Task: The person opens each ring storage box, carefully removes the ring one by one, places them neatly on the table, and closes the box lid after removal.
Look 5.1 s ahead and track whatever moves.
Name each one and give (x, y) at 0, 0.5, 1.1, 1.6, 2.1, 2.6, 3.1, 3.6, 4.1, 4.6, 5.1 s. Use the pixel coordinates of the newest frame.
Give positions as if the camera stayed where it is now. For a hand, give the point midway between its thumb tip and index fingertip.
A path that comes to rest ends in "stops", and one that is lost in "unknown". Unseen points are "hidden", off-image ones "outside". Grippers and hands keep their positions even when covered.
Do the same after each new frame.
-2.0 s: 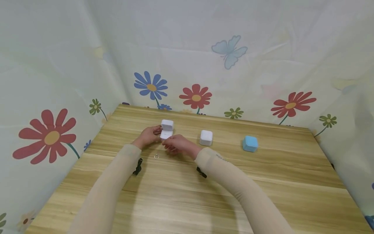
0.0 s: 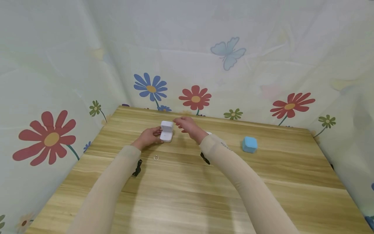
right hand: (171, 121) (171, 121) (169, 123) (167, 124) (168, 124) (168, 125) (168, 126) (167, 127) (166, 130) stops

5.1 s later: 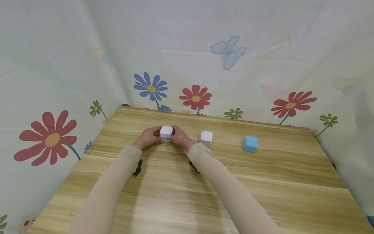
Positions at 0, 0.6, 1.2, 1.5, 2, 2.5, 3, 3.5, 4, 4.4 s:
left hand: (160, 133) (161, 133) (161, 133) (160, 133) (161, 134) (159, 133) (159, 132) (158, 131) (154, 128) (153, 127)
right hand: (166, 132) (166, 132) (165, 133) (166, 132) (166, 133) (166, 132) (166, 132) (168, 131) (170, 130) (173, 130)

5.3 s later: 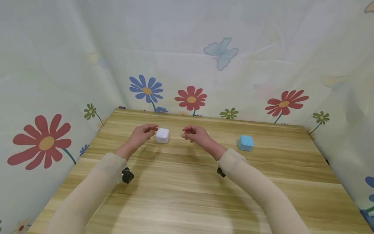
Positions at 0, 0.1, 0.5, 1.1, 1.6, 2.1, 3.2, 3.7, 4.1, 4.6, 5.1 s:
left hand: (154, 128) (155, 128) (159, 129) (169, 128) (180, 128) (187, 129) (193, 134) (195, 136) (195, 136) unknown
right hand: (179, 133) (180, 133) (188, 134) (202, 132) (210, 130) (211, 130) (207, 133) (203, 135) (201, 135) stops

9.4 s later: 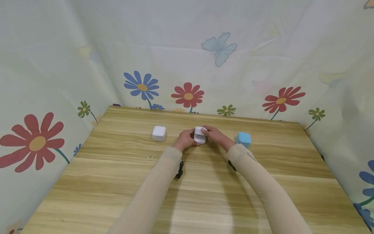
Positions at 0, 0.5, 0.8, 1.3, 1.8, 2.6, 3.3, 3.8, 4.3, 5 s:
right hand: (197, 127) (198, 126) (196, 126) (198, 126) (198, 127) (198, 127) (198, 126) (200, 126) (204, 126) (204, 132)

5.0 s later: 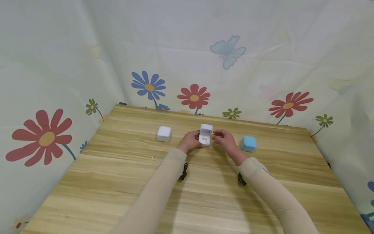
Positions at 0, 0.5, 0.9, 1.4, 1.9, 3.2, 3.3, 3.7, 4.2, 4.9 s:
right hand: (209, 134) (205, 137) stops

